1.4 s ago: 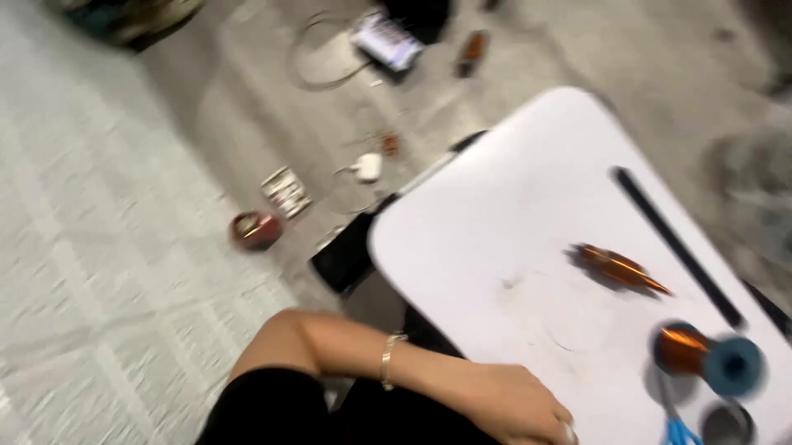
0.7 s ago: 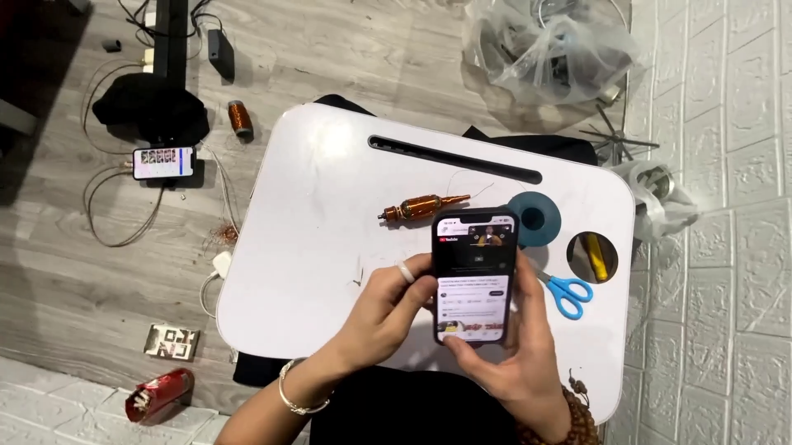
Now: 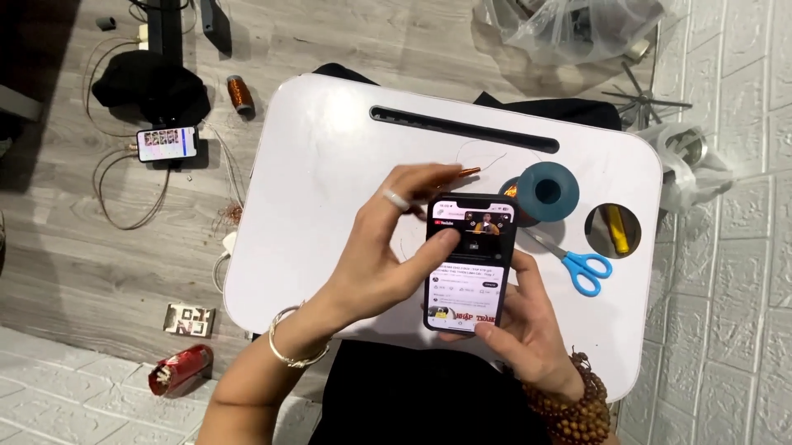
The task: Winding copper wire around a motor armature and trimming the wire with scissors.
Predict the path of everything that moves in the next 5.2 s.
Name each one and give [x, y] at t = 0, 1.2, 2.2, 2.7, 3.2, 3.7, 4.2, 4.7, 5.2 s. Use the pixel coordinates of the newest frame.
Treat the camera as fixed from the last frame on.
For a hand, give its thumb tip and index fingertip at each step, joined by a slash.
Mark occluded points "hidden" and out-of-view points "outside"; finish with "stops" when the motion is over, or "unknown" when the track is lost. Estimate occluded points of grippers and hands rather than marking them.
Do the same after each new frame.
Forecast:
black smartphone: [469, 265] [479, 261] [626, 276] [676, 302] hidden hidden hidden hidden hidden
teal spool of copper wire: [541, 194] [541, 194] [541, 194] [541, 194] [541, 194] [541, 194] [541, 194] [541, 194] [583, 196]
thin copper wire strand: hidden hidden [493, 223] [493, 223] [493, 223] [493, 223] [493, 223] [497, 265] [554, 204]
left hand: [452, 240]/[460, 174] [449, 256]/[465, 171] [503, 285]/[527, 225] [425, 257]/[423, 233] [425, 274]/[423, 266] [436, 290]/[433, 282] [416, 255]/[405, 252] [530, 172]/[532, 148] [501, 214]/[494, 216]
right hand: [481, 327]/[493, 245] [484, 335]/[500, 239] [571, 313]/[652, 251] [641, 317]/[695, 299] [606, 287]/[626, 279] [510, 94]/[519, 77] [680, 311]/[690, 301] [544, 242]/[586, 173] [566, 205]/[590, 155]

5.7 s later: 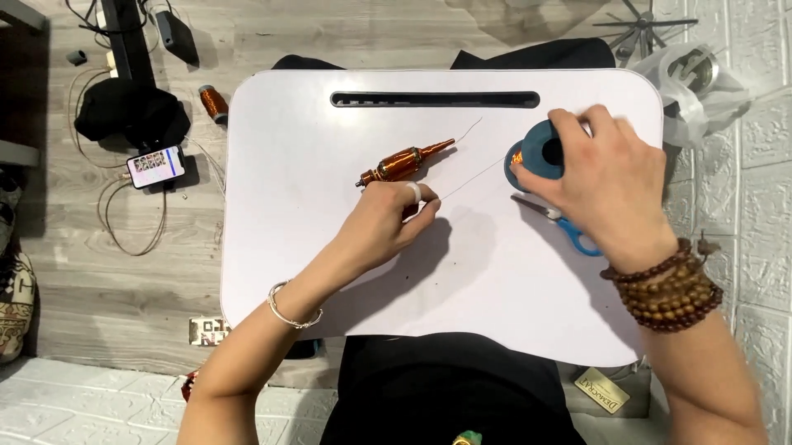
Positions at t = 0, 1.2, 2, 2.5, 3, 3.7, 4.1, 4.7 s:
teal spool of copper wire: [540, 155] [542, 155] [542, 155] [542, 155] [558, 149] [547, 146] [521, 153] [525, 137]
thin copper wire strand: [470, 180] [325, 204] [417, 202] [480, 173] [484, 178] [471, 210] [454, 195] [438, 164]
left hand: [436, 206]/[435, 209] [231, 216]/[232, 223] [362, 224]/[351, 195] [440, 192]/[435, 194] [440, 197]/[442, 198] [447, 232]/[446, 230] [437, 222]/[438, 227] [434, 204]/[440, 211]
right hand: [516, 163]/[551, 112] [454, 189]/[457, 197] [460, 206]/[460, 203] [537, 183]/[511, 133] [548, 162]/[562, 119] [533, 180]/[530, 107] [505, 185]/[501, 118] [514, 169]/[513, 105]

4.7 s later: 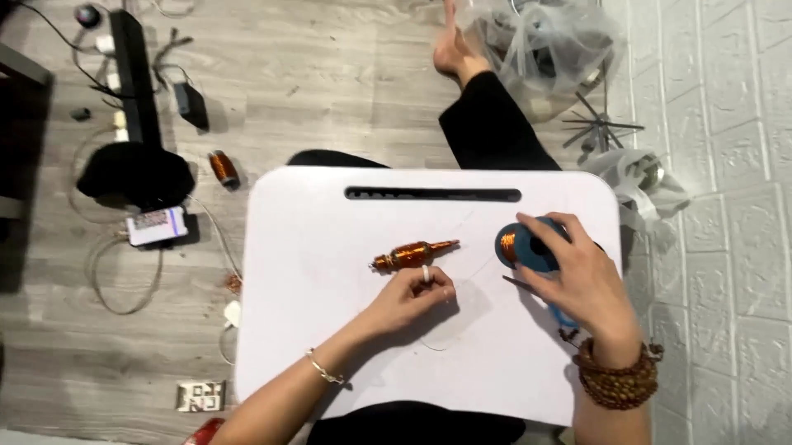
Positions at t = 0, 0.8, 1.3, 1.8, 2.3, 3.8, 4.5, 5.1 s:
teal spool of copper wire: [530, 245] [541, 256] [536, 261] [522, 353] stops
copper-wound motor armature: [412, 255] [412, 255] [412, 255] [412, 255] [412, 255] [471, 211] [375, 293] [370, 304]
thin copper wire strand: [474, 276] [480, 270] [457, 275] [430, 308] hidden hidden hidden hidden
left hand: [454, 295]/[456, 299] [456, 291]/[455, 297] [411, 304]/[412, 307] [387, 333]/[396, 335] [381, 252]/[383, 240] [436, 224]/[482, 165] [361, 320]/[379, 208] [366, 335]/[362, 221]
right hand: [521, 270]/[520, 218] [514, 267]/[527, 213] [511, 244]/[551, 214] [459, 293]/[469, 271] [416, 324]/[411, 323] [519, 274]/[512, 267] [433, 318]/[438, 319] [514, 354]/[538, 364]

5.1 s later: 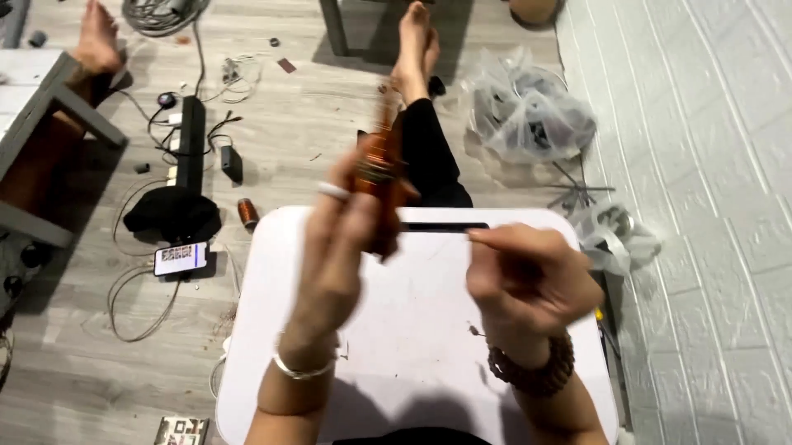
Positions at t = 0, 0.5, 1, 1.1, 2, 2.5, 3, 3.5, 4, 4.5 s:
copper-wound motor armature: [377, 176] [416, 232] [428, 239] [428, 237] [413, 205] [424, 218] [434, 228] stops
thin copper wire strand: hidden hidden hidden hidden [477, 229] [467, 265] [473, 269] [467, 268] [465, 275] [466, 274]
left hand: [373, 202]/[378, 136] [464, 264]/[446, 222] [469, 260]/[459, 232] [470, 259]/[460, 232] [403, 211]/[429, 149] [407, 231]/[437, 147] [416, 241]/[441, 152] [416, 237]/[433, 145] [417, 235]/[438, 137] [418, 237]/[438, 140]
right hand: [471, 252]/[481, 239] [484, 247]/[487, 236] [482, 244]/[483, 231] [484, 243]/[484, 230] [499, 237]/[502, 228] [486, 270]/[487, 255] [485, 279]/[493, 268] [476, 286]/[483, 269] [468, 286]/[473, 273] [474, 280]/[478, 274]

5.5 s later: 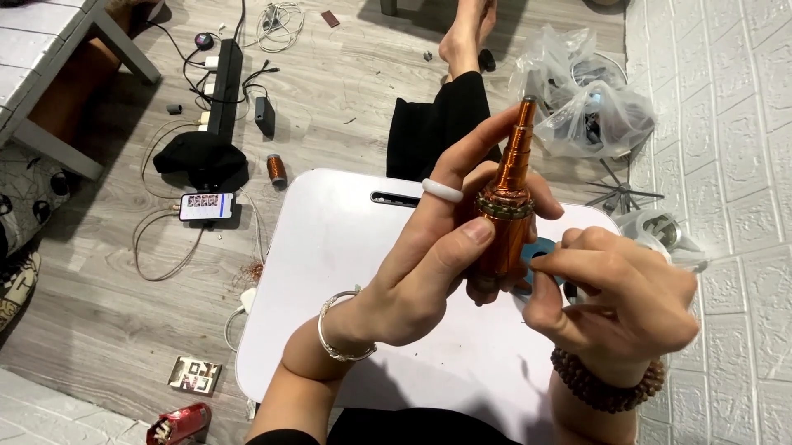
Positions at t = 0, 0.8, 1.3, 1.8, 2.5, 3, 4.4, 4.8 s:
copper-wound motor armature: [505, 210] [506, 210] [492, 201] [490, 198] [487, 190] [501, 195] [499, 200] [490, 201]
thin copper wire strand: [526, 263] [520, 265] hidden hidden hidden hidden hidden [516, 238]
left hand: [489, 220]/[510, 107] [488, 223]/[511, 107] [477, 217]/[495, 101] [477, 211]/[493, 98] [485, 214]/[469, 96] [497, 219]/[493, 103] [496, 218]/[496, 100] [482, 216]/[488, 95]
right hand: [526, 269]/[545, 263] [516, 272]/[532, 268] [507, 259]/[517, 258] [512, 252]/[523, 241] [503, 247]/[521, 242] [514, 266]/[530, 279] [511, 277]/[521, 275] [508, 268]/[538, 219]

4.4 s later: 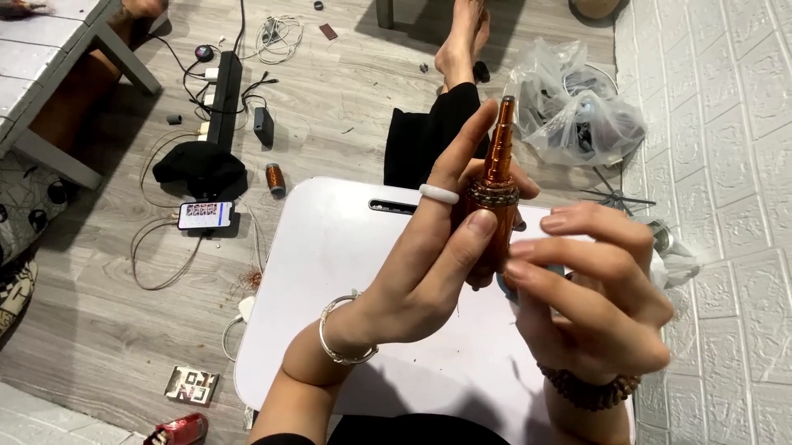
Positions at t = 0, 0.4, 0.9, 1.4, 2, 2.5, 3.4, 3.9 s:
copper-wound motor armature: [493, 200] [484, 202] [482, 206] [479, 207] [485, 208] stops
thin copper wire strand: hidden [511, 238] [520, 242] [524, 245] [495, 270] [509, 256] [508, 269] [501, 263]
left hand: [490, 218]/[489, 106] [477, 215]/[481, 102] [474, 215]/[484, 104] [470, 217]/[484, 106] [474, 223]/[486, 110] stops
right hand: [506, 276]/[515, 273] [503, 267]/[531, 219] [540, 255]/[551, 228] [554, 261]/[553, 237] [478, 278]/[500, 269] [501, 269]/[525, 248] [504, 282]/[523, 268] [498, 274]/[517, 258]

